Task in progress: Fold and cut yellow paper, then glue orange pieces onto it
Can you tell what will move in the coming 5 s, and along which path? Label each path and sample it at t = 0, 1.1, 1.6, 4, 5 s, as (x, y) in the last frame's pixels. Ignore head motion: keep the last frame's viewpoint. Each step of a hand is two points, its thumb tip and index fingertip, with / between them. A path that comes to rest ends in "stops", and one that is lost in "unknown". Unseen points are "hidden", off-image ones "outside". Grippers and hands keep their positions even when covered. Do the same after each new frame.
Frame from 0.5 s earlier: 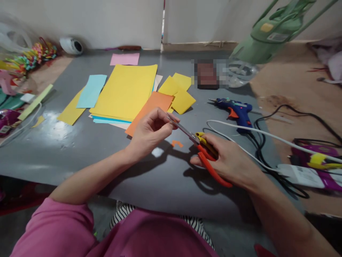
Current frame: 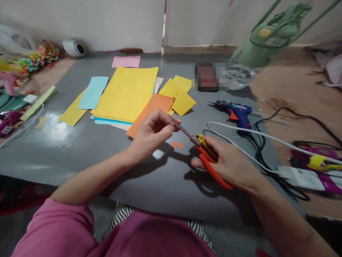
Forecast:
red and yellow scissors: (200, 145) (215, 137) (219, 136) (237, 150) (237, 150)
blue hot glue gun: (237, 111) (237, 111) (237, 111) (241, 94) (211, 85)
folded yellow paper cutout: (177, 96) (177, 96) (177, 96) (171, 111) (173, 122)
orange paper sheet: (151, 112) (151, 112) (147, 116) (121, 115) (121, 115)
tiny orange paper piece: (174, 125) (186, 143) (182, 144) hidden hidden
left hand: (176, 125)/(170, 126) (184, 141)/(182, 143) (142, 120)/(138, 109) (156, 115)/(155, 109) (161, 119)/(157, 109)
right hand: (187, 157)/(204, 153) (204, 143)/(219, 147) (214, 142)/(224, 147) (237, 105)/(242, 107) (212, 86)/(212, 97)

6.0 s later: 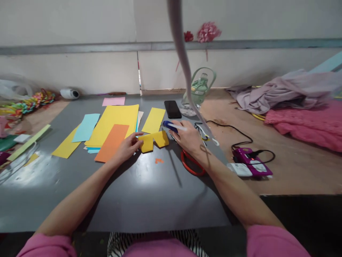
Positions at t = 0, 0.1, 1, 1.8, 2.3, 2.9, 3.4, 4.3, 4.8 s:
blue hot glue gun: (172, 126) (169, 127) (159, 142) (157, 143) (155, 144) (155, 144) (157, 143) (168, 134) (170, 136)
folded yellow paper cutout: (153, 140) (153, 140) (156, 136) (157, 138) (157, 138) (156, 138) (158, 137) (143, 130) (136, 118)
left hand: (143, 140)/(144, 135) (143, 140)/(144, 134) (142, 137)/(144, 133) (143, 138)/(145, 132) (144, 139)/(145, 132) (143, 138)/(145, 131) (142, 137)/(143, 129) (133, 133)/(128, 136) (125, 125)/(120, 128)
right hand: (171, 130)/(170, 124) (170, 130)/(167, 123) (162, 151)/(162, 149) (161, 150)/(159, 146) (160, 151)/(159, 148) (160, 150)/(158, 148) (161, 150)/(160, 147) (169, 141)/(170, 136) (177, 141)/(175, 131)

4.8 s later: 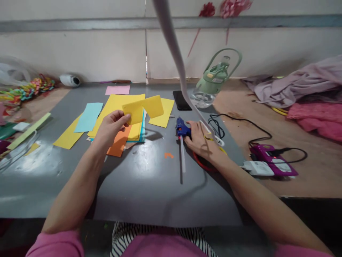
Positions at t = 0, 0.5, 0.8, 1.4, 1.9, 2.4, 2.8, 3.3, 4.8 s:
blue hot glue gun: (182, 129) (177, 137) (200, 136) (200, 136) (200, 136) (200, 136) (200, 136) (200, 136) hidden
folded yellow paper cutout: (143, 108) (143, 109) (144, 111) (150, 115) (152, 125) (159, 132) (160, 133) (160, 134) (164, 140)
tiny orange paper piece: hidden hidden hidden (171, 155) (154, 125) (158, 126) (155, 127) (153, 128) (150, 129)
left hand: (131, 116)/(125, 119) (133, 117)/(127, 121) (133, 117)/(129, 121) (138, 122)/(133, 124) (151, 127)/(146, 130) (158, 133)/(155, 132) (158, 134)/(156, 130) (158, 136)/(157, 132) (152, 129)/(150, 130)
right hand: (187, 135)/(185, 125) (188, 145)/(180, 132) (174, 149)/(171, 147) (174, 155)/(174, 156) (151, 128)/(157, 127) (159, 126)/(160, 126) (160, 127)/(164, 127) (158, 127)/(164, 130) (158, 131)/(161, 135)

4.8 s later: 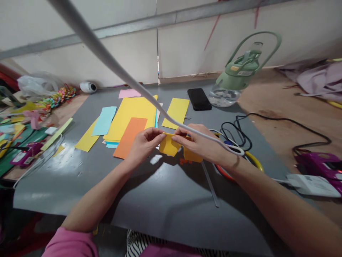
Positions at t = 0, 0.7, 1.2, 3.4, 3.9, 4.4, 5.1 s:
blue hot glue gun: hidden hidden hidden (192, 139) (193, 146) stops
folded yellow paper cutout: (180, 146) (180, 147) (180, 149) (173, 124) (177, 127) stops
tiny orange paper piece: (164, 134) (165, 135) hidden (156, 123) hidden hidden hidden
right hand: (173, 136)/(176, 140) (173, 136)/(178, 141) (172, 136)/(176, 142) (185, 148)/(185, 146) (185, 153)/(184, 147) stops

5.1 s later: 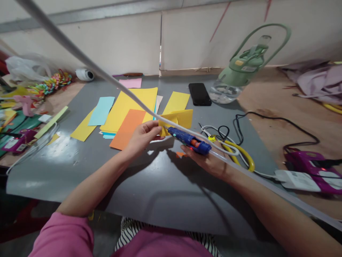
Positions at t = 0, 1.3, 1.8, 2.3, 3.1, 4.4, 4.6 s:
blue hot glue gun: (189, 140) (191, 140) (203, 130) (207, 133) (214, 139) stops
folded yellow paper cutout: (176, 121) (177, 120) (172, 116) (165, 110) (168, 110) (177, 117) (179, 116)
tiny orange paper piece: hidden hidden (155, 113) (147, 109) (149, 109) (163, 118) (164, 119)
tiny orange paper piece: hidden hidden hidden hidden (185, 154) (171, 128) (171, 129)
left hand: (164, 126)/(168, 125) (165, 126)/(169, 125) (159, 122)/(162, 121) (154, 118)/(153, 117) (155, 119)/(155, 118) (169, 126)/(166, 127) (170, 127)/(167, 128)
right hand: (182, 145)/(182, 142) (182, 145)/(183, 141) (191, 135)/(197, 128) unknown

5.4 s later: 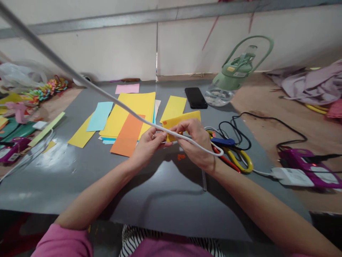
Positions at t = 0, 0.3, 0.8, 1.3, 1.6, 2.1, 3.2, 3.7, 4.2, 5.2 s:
blue hot glue gun: (215, 140) (215, 140) (215, 140) (215, 140) (215, 140) (215, 140) (199, 134) (194, 138) (189, 141) (187, 141)
folded yellow paper cutout: (181, 121) (182, 121) (179, 121) (177, 120) (174, 119) (176, 118) (166, 117) (164, 115) (169, 118) (170, 118)
tiny orange paper piece: (165, 122) (166, 123) (161, 120) (162, 120) (162, 121) (156, 116) (149, 114) (151, 114) (152, 115) (154, 115)
tiny orange paper piece: hidden hidden hidden hidden hidden (160, 123) (153, 121) hidden hidden hidden
left hand: (171, 130)/(167, 133) (171, 131)/(169, 133) (167, 130)/(165, 128) (166, 129)/(165, 127) (168, 129)/(165, 128) (161, 126)/(159, 122) (155, 120)/(155, 121) (153, 118)/(152, 121) (159, 121)/(158, 123) (160, 121)/(160, 122)
right hand: (171, 131)/(176, 133) (172, 131)/(174, 128) (175, 134)/(170, 129) (172, 138)/(165, 128) (168, 141)/(164, 126) (186, 125)/(183, 123) (202, 136)/(199, 125) (181, 144)/(185, 129) (176, 148)/(188, 136) (177, 147)/(188, 137)

